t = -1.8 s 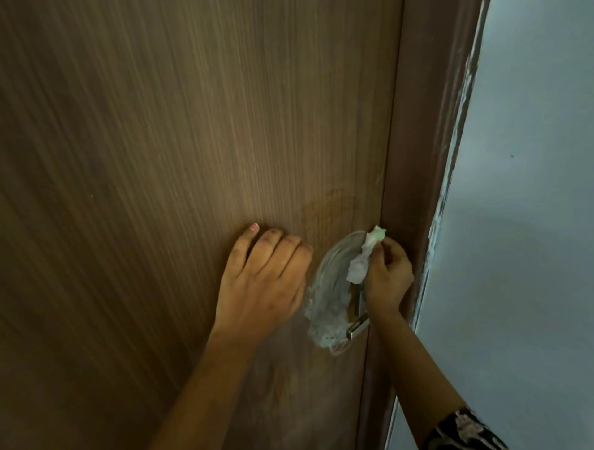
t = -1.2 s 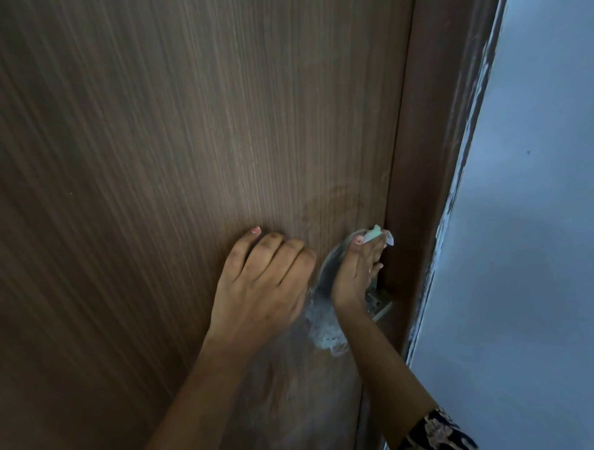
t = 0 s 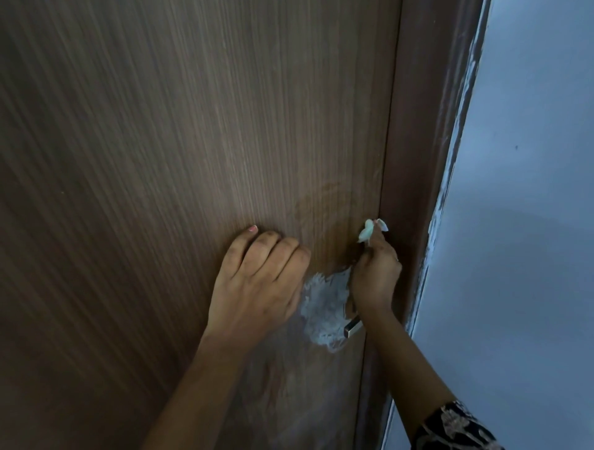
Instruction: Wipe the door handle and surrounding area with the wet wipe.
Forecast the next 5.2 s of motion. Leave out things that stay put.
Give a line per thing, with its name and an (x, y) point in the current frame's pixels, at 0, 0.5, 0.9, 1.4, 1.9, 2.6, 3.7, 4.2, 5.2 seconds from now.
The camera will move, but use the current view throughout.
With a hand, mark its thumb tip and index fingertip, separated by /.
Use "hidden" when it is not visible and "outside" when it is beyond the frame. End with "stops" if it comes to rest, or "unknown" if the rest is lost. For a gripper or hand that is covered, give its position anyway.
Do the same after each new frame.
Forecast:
pale green wet wipe: (369, 230) (348, 266) (369, 242) (354, 257) (338, 276) (313, 322) (343, 298) (353, 271) (333, 331)
left hand: (293, 257)/(296, 245) (298, 256)/(300, 245) (295, 258)/(298, 247) (291, 260)/(292, 251) (286, 278)/(286, 264) (286, 287)/(287, 276) (288, 287)/(288, 278) (288, 289)/(290, 281) (290, 301)/(290, 291)
right hand: (371, 245)/(375, 221) (354, 270)/(351, 256) (378, 245)/(373, 233) (359, 264)/(359, 249) (301, 304)/(334, 272) (278, 359)/(308, 319) (325, 300)/(342, 291) (342, 270)/(355, 262) (310, 335)/(333, 324)

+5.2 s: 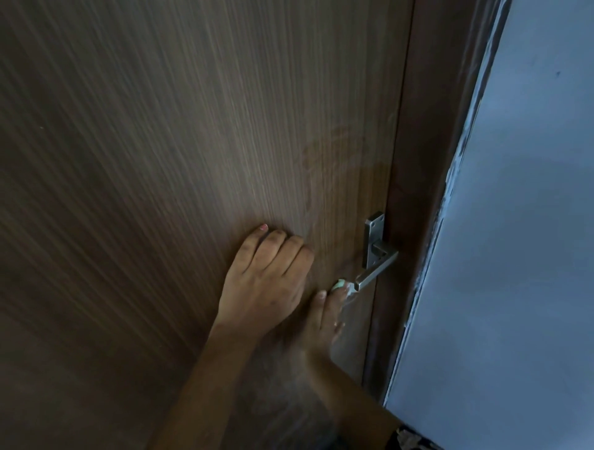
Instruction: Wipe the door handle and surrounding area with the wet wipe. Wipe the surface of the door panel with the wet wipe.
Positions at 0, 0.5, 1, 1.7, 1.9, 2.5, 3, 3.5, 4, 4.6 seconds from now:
pale green wet wipe: (344, 286) (353, 294) (380, 276) (306, 263) (348, 157) (320, 186) (284, 255) (299, 282) (317, 313) (343, 320)
left hand: (301, 255)/(301, 244) (300, 253)/(300, 246) (303, 253)/(302, 246) (296, 253)/(299, 243) (285, 247)/(293, 230) (266, 235)/(272, 214) (269, 235)/(270, 210) (269, 264)/(273, 243) (278, 302)/(280, 282) (330, 330)/(327, 329)
right hand: (321, 289)/(344, 279) (329, 297)/(348, 290) (351, 272)/(361, 269) (268, 293)/(284, 260) (316, 187)/(342, 154) (287, 228)/(309, 184) (252, 306)/(244, 262) (249, 349)/(239, 305) (345, 293)/(310, 299) (346, 311)/(345, 308)

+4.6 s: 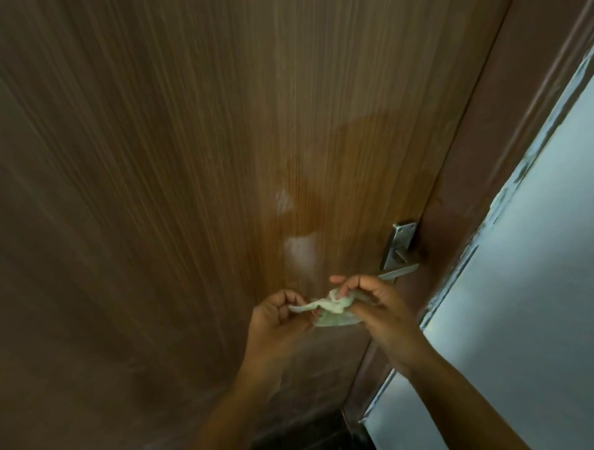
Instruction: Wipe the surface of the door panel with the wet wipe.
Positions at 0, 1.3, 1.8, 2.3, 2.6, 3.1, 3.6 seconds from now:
pale green wet wipe: (332, 308) (402, 315) (382, 289) (436, 205) (414, 171) (411, 118) (311, 233)
left hand: (318, 313)/(314, 310) (387, 314)/(382, 314) (376, 290)/(368, 281) (389, 252)/(386, 219) (351, 219)/(354, 190) (303, 201)/(296, 164) (268, 175)/(257, 130)
right hand: (339, 301)/(336, 298) (421, 264)/(422, 289) (394, 293)/(395, 270) (448, 212)/(448, 196) (406, 195)/(433, 161) (375, 125)/(419, 104) (252, 270)/(257, 219)

